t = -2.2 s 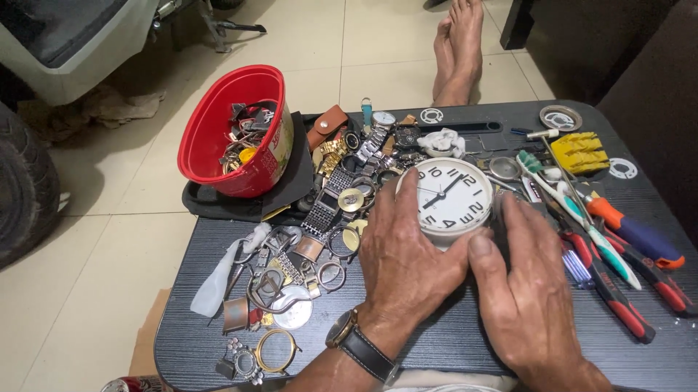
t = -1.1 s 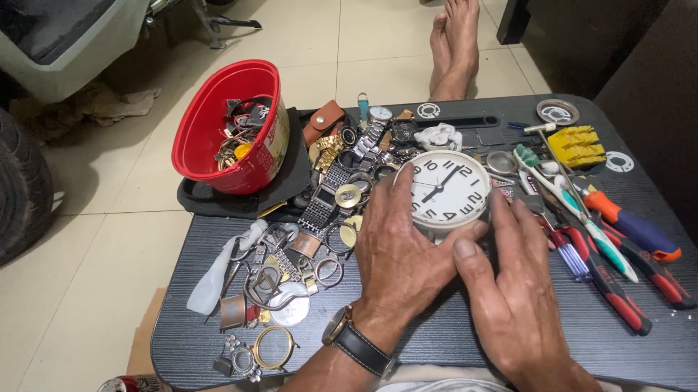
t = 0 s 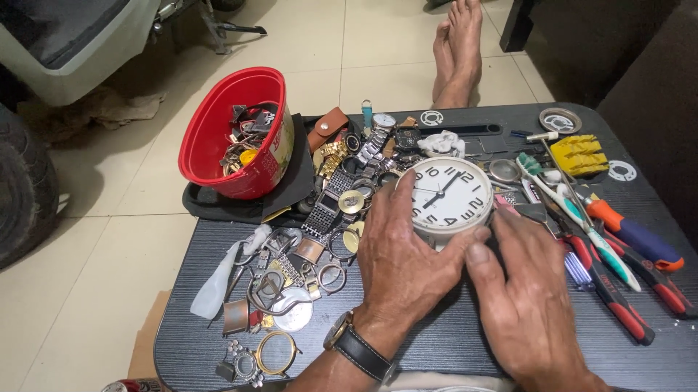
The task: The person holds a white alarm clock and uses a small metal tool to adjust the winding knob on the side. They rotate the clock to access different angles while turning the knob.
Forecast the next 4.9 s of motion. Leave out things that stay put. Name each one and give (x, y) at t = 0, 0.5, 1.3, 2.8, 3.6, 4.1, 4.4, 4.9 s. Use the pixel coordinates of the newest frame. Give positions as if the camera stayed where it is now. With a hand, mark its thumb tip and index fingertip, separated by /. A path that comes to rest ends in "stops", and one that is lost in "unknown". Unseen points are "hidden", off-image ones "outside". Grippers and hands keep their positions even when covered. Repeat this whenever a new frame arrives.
left hand: (479, 233)/(416, 173) (479, 230)/(417, 171) (480, 228)/(414, 172) (476, 228)/(414, 172) (484, 233)/(423, 175) (480, 228)/(418, 173) (482, 236)/(411, 172) (460, 207)/(386, 169)
right hand: (475, 254)/(488, 212) (475, 254)/(493, 219) (496, 220)/(507, 216) (506, 210)/(518, 210) (518, 170)/(491, 182) (511, 199)/(498, 188) (516, 206)/(501, 193) (510, 203)/(498, 174)

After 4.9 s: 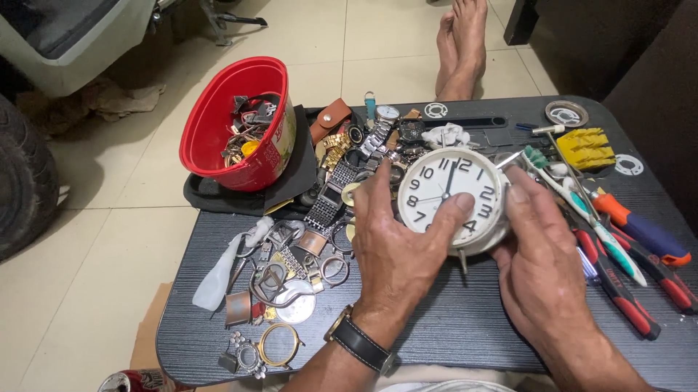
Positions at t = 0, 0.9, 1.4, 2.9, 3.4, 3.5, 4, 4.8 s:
left hand: (465, 200)/(389, 162) (433, 191)/(410, 174) (435, 191)/(420, 174) (408, 185)/(404, 175) (403, 185)/(411, 175) (399, 183)/(408, 177) (392, 181)/(411, 190) (395, 180)/(411, 189)
right hand: (516, 197)/(502, 168) (512, 205)/(485, 178) (518, 210)/(490, 183) (510, 206)/(484, 180) (509, 197)/(490, 169) (508, 208)/(489, 174) (506, 217)/(505, 189) (504, 193)/(492, 179)

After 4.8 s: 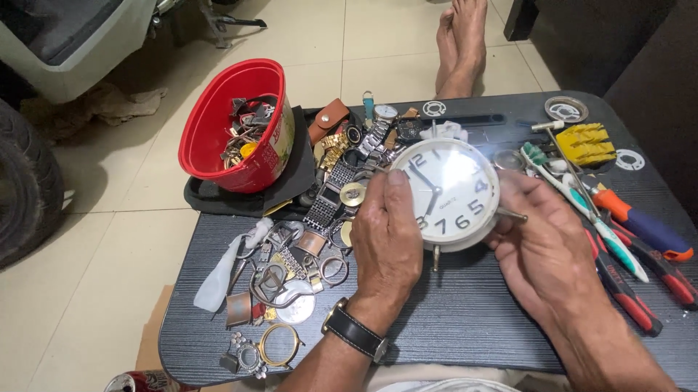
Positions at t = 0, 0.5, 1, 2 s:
left hand: (394, 178)/(412, 187) (405, 182)/(422, 197) (396, 180)/(412, 200) (391, 183)/(405, 182)
right hand: (505, 190)/(493, 176) (504, 161)/(486, 166) (509, 194)/(491, 179) (500, 191)/(502, 182)

